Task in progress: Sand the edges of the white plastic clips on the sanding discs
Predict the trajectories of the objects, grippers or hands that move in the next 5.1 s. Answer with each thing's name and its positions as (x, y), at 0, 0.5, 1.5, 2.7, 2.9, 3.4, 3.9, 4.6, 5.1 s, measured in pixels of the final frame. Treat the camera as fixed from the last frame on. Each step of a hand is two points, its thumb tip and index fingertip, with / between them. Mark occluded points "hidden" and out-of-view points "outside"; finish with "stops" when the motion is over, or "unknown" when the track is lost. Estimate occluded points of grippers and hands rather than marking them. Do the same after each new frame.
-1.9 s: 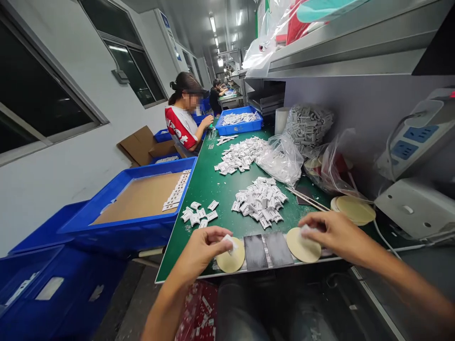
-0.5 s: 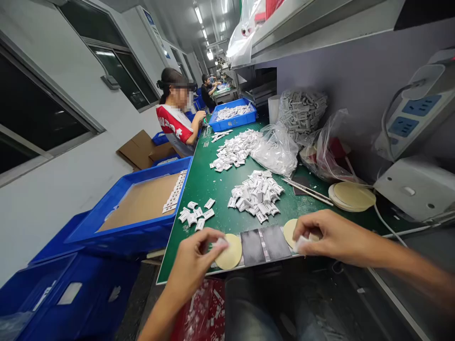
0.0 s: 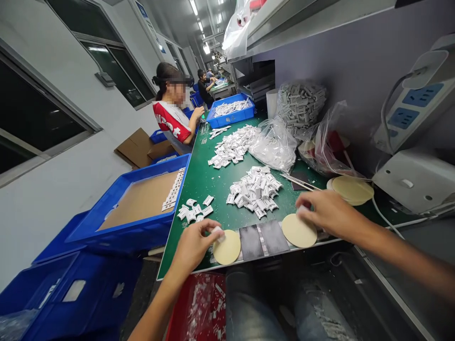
white plastic clip: (217, 232) (233, 277) (244, 226) hidden hidden hidden hidden hidden hidden
white plastic clip: (302, 212) (296, 296) (271, 217) hidden hidden hidden hidden hidden hidden
white plastic clip: hidden hidden hidden (164, 224) (189, 228) (193, 212) (196, 214) (191, 273) (186, 291)
white plastic clip: hidden hidden hidden hidden (245, 195) (205, 288) (239, 234) (273, 218) (319, 239)
left hand: (218, 228)/(216, 227) (240, 264)/(236, 261) (252, 234)/(251, 229) (166, 223)/(168, 212) (192, 225)/(198, 216) (199, 212)/(203, 205) (196, 216)/(198, 209) (191, 279)/(183, 269) (190, 271)/(197, 264)
right hand: (303, 208)/(300, 210) (291, 276)/(286, 274) (271, 229)/(269, 229) (213, 203)/(209, 203) (246, 205)/(236, 194) (230, 266)/(210, 264) (246, 235)/(242, 230) (257, 222)/(264, 209) (307, 235)/(299, 218)

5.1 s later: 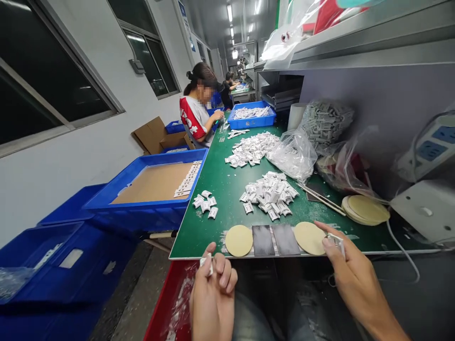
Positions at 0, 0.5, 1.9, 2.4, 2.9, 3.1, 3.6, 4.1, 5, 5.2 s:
white plastic clip: (207, 264) (219, 237) (239, 239) (237, 239) (237, 228) (237, 237) (236, 248) (222, 249) (238, 245) (238, 239)
white plastic clip: (336, 243) (325, 224) (316, 242) (314, 239) (311, 226) (311, 235) (311, 245) (333, 240) (313, 243) (312, 238)
left hand: (213, 248)/(216, 244) (220, 239)/(227, 250) (236, 236)/(240, 234) (233, 236)/(238, 238) (232, 238)/(236, 240) (232, 239)/(238, 241) (236, 238)/(240, 240) (229, 245)/(225, 234) (234, 241)/(241, 243) (235, 241)/(240, 242)
right hand: (325, 237)/(316, 222) (329, 231)/(316, 216) (320, 239)/(314, 235) (322, 236)/(316, 241) (319, 235)/(317, 242) (318, 236)/(315, 242) (315, 234)/(312, 239) (336, 238)/(321, 230) (329, 245)/(313, 237) (325, 243)/(313, 236)

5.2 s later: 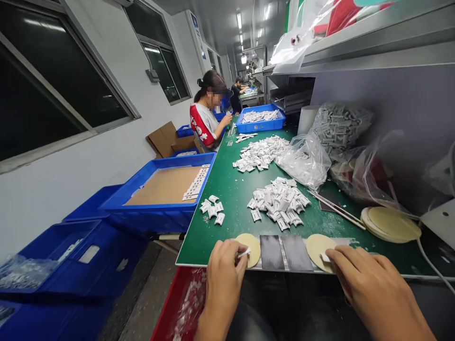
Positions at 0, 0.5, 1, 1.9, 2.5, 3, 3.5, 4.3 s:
white plastic clip: (244, 253) (244, 248) (240, 242) (244, 305) (245, 250) (248, 257) (234, 277) (235, 242)
white plastic clip: (326, 258) (321, 249) (320, 240) (327, 289) (329, 256) (329, 262) (363, 295) (340, 242)
left hand: (240, 254)/(247, 256) (237, 254)/(244, 256) (238, 252)/(239, 254) (244, 283)/(249, 284) (249, 247)/(251, 242) (244, 262)/(249, 266) (239, 274)/(235, 272) (239, 244)/(237, 232)
right hand: (341, 264)/(327, 255) (339, 255)/(324, 254) (331, 254)/(330, 259) (346, 284)/(330, 277) (330, 254)/(325, 251) (340, 271)/(334, 275) (364, 303)/(356, 281) (335, 244)/(325, 232)

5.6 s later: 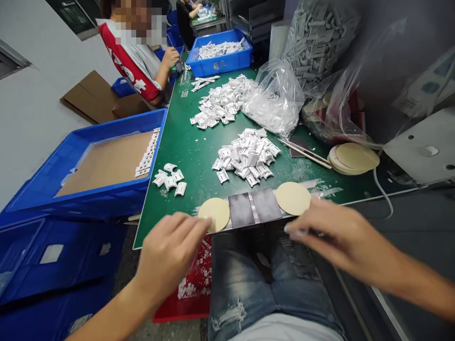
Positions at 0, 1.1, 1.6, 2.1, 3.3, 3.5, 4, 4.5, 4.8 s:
white plastic clip: (210, 225) (229, 170) hidden hidden hidden hidden hidden hidden hidden
white plastic clip: (290, 230) (270, 173) hidden hidden hidden hidden hidden hidden hidden
white plastic clip: hidden hidden hidden hidden (194, 206) (221, 202) (217, 214) (216, 196) (214, 199)
white plastic clip: hidden hidden hidden (181, 172) (305, 224) (296, 187) (302, 200) (290, 179) (289, 183)
left hand: (205, 220)/(212, 216) (237, 169)/(231, 165) (169, 153)/(170, 143) (170, 162)/(175, 162) (201, 202)/(201, 200) (223, 205)/(225, 204) (213, 211)/(219, 210) (210, 213)/(214, 213) (209, 214)/(212, 213)
right hand: (299, 220)/(291, 221) (265, 174)/(264, 170) (234, 159)/(228, 149) (175, 175)/(178, 170) (306, 223)/(299, 214) (304, 192)/(295, 184) (306, 198)/(297, 190) (300, 196)/(301, 199) (298, 196)/(296, 197)

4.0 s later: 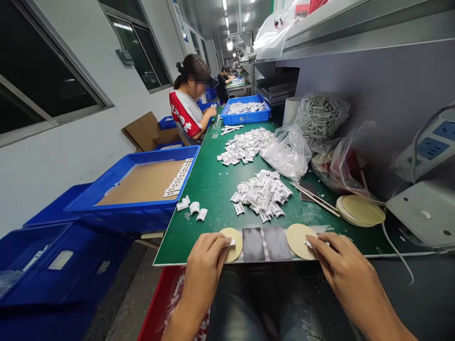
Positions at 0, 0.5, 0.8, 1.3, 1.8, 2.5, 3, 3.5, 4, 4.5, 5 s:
white plastic clip: (231, 242) (231, 226) (230, 228) (230, 231) (227, 244) (218, 233) (229, 235) (230, 229) (232, 263) (247, 264) (216, 254)
white plastic clip: (311, 244) (299, 221) (299, 225) (299, 233) (300, 247) (315, 231) (297, 238) (295, 228) (292, 276) (279, 259) (328, 241)
left hand: (228, 240)/(233, 239) (225, 241)/(228, 242) (224, 241)/(226, 241) (224, 238)/(227, 237) (224, 241)/(228, 240) (218, 232)/(221, 224) (229, 241)/(231, 240) (226, 240)/(227, 242) (232, 254)/(235, 256) (243, 257)/(246, 257) (217, 254)/(215, 245)
right hand: (315, 242)/(306, 233) (309, 239)/(310, 243) (306, 239)/(305, 240) (304, 238)/(303, 242) (305, 241)/(302, 244) (317, 233)/(305, 222) (306, 240)/(303, 246) (309, 237)/(310, 247) (303, 259)/(301, 269) (293, 249)/(289, 258) (324, 252)/(317, 230)

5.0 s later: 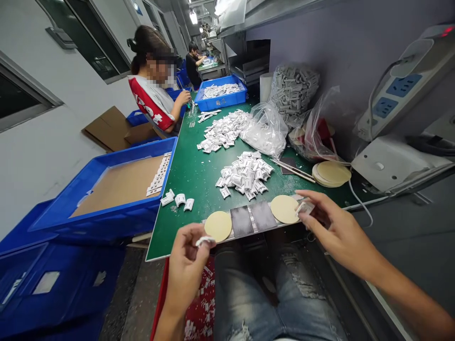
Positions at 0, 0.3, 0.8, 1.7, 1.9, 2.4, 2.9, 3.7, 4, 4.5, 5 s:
white plastic clip: (205, 242) (212, 233) (224, 219) hidden hidden hidden hidden hidden hidden hidden hidden
white plastic clip: (304, 207) (290, 216) (294, 225) hidden hidden hidden hidden hidden hidden hidden hidden
left hand: (207, 241)/(204, 233) (215, 227)/(215, 225) (222, 222)/(224, 225) (190, 205)/(193, 202) (182, 206)/(185, 202) (174, 207)/(157, 198) (160, 216)/(136, 210) (176, 201)/(167, 197) (166, 206)/(163, 199) (194, 205)/(197, 199) (194, 205)/(178, 192)
right hand: (302, 218)/(295, 201) (290, 212)/(287, 212) (296, 229)/(291, 229) (299, 177)/(305, 169) (297, 178)/(302, 172) (300, 178)/(304, 174) (297, 178)/(300, 177) (294, 174)/(299, 167) (290, 177)/(295, 170) (294, 181)/(292, 180) (299, 185)/(296, 179)

